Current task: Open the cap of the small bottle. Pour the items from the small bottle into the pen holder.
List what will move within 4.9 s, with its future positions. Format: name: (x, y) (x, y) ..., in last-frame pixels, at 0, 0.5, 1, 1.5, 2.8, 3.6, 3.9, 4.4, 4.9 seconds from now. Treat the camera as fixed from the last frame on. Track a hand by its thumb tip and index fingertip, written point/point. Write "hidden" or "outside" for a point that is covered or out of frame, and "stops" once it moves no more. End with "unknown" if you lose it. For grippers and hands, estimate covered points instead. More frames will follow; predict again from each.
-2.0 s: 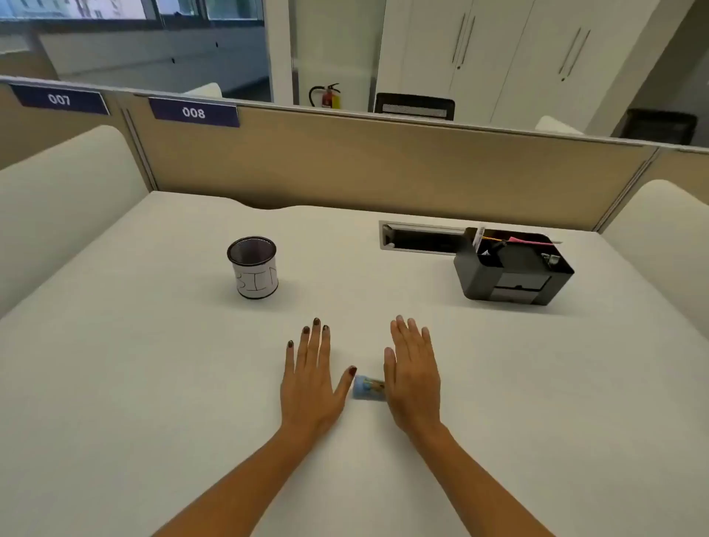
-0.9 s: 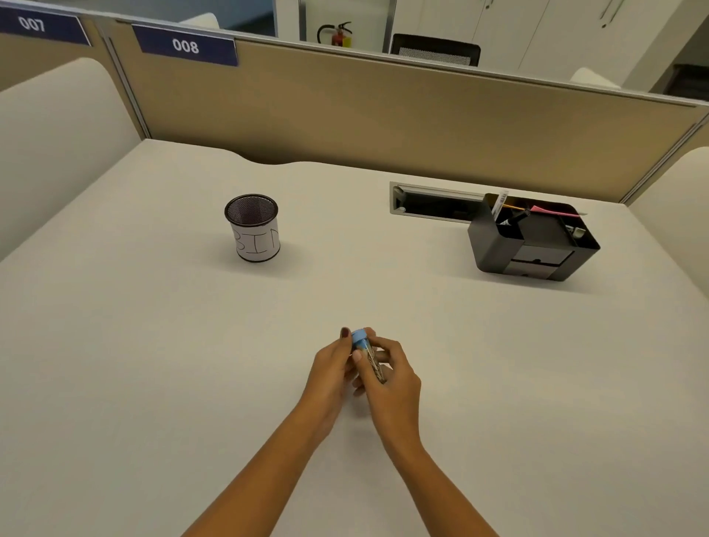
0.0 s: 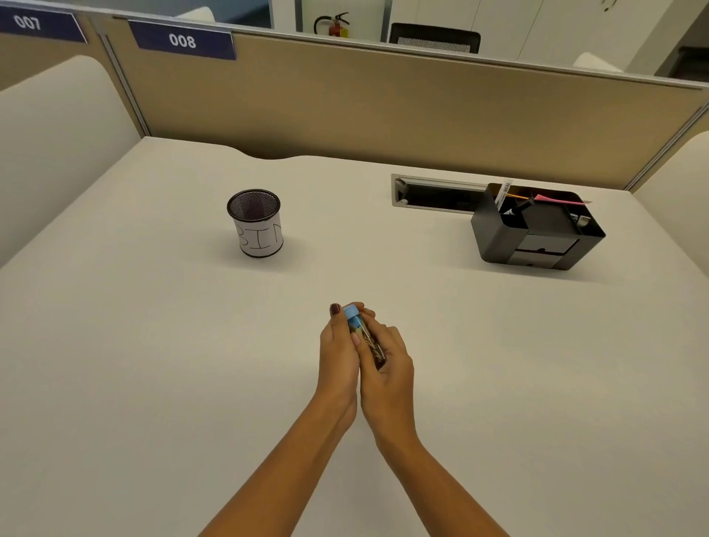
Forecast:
small clear blue bottle: (368, 341) (366, 319) (376, 315) (383, 323) (374, 287) (356, 246) (316, 215) (279, 185) (267, 184)
blue bottle cap: (351, 313) (345, 288) (334, 285) (327, 279) (354, 356) (361, 354) stops
brown pencil shavings: (374, 350) (372, 328) (379, 319) (384, 324) (375, 286) (360, 251) (322, 220) (281, 193) (262, 202)
left hand: (343, 302)/(373, 308) (329, 279)/(365, 282) (320, 279)/(356, 276) (310, 272)/(347, 268) (364, 362)/(354, 344) (284, 287)/(272, 273) (270, 253)/(233, 240) (280, 238)/(231, 209) (274, 236)/(233, 209)
right hand: (357, 336)/(358, 311) (348, 318)/(365, 290) (357, 311)/(365, 289) (366, 319)/(379, 299) (371, 292)/(374, 278) (359, 257)/(356, 240) (328, 225)/(326, 223) (291, 183)/(302, 178) (278, 181)/(296, 172)

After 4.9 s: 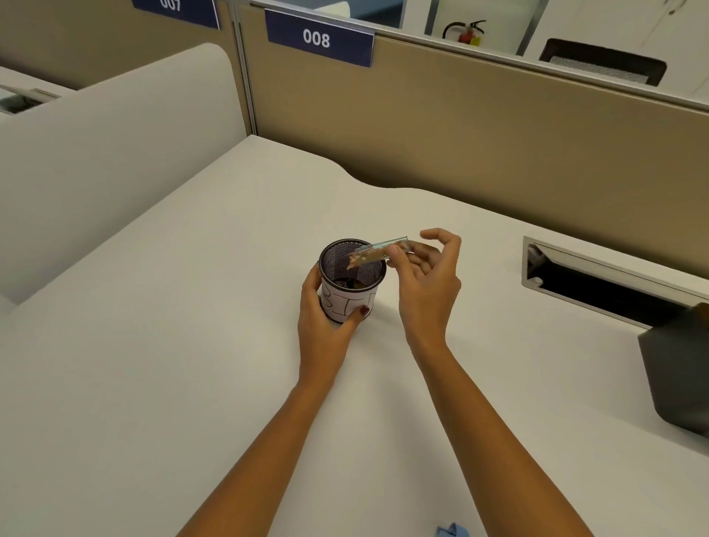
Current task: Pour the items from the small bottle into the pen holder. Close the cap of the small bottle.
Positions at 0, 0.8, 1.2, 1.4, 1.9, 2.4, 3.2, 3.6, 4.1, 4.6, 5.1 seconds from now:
small clear blue bottle: (380, 250) (378, 255) (373, 255) (373, 256) (399, 245) (464, 310) (557, 534) outside outside outside outside
blue bottle cap: (452, 531) (452, 531) (452, 531) (452, 531) (452, 531) (452, 531) (460, 520) (453, 480) (488, 508) (500, 515) (507, 520)
brown pencil shavings: (362, 259) (349, 283) (349, 283) (349, 283) (349, 283) hidden hidden hidden hidden hidden hidden
left hand: (367, 308)/(325, 262) (367, 310)/(324, 264) (366, 309)/(323, 264) (366, 309)/(323, 264) (367, 311)/(324, 265) (372, 361)/(326, 315) outside/(489, 524) (456, 497)/(467, 487) (487, 513)/(494, 495) (492, 506)/(514, 505) (506, 516)/(526, 528)
right hand: (394, 245)/(421, 236) (380, 253)/(397, 236) (374, 254)/(394, 234) (375, 255)/(397, 239) (422, 249)/(427, 252) (488, 321)/(466, 319) outside outside outside outside/(553, 522) outside/(531, 506)

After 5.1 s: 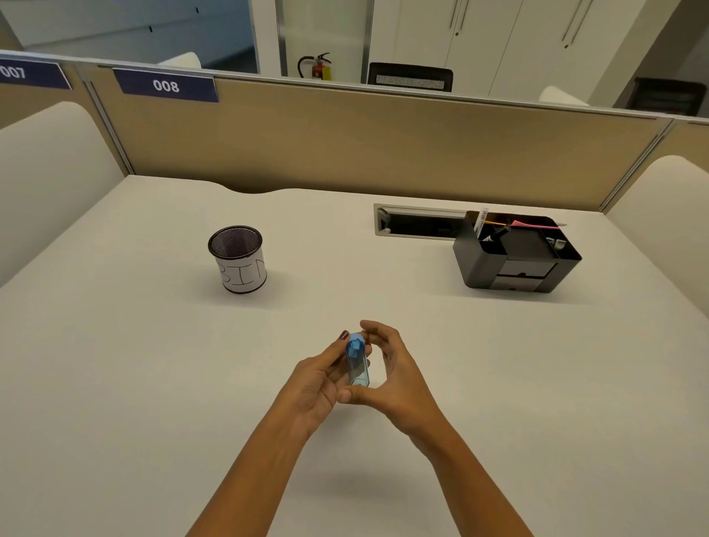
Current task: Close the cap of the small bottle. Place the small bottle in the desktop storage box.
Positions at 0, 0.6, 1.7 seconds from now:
small clear blue bottle: (358, 365) (383, 336) (559, 243)
blue bottle cap: (356, 345) (364, 326) (554, 228)
left hand: (349, 338)/(363, 342) (354, 323)/(361, 317) (505, 276)/(493, 243)
right hand: (333, 396)/(360, 327) (384, 347)/(396, 332) (564, 257)/(573, 257)

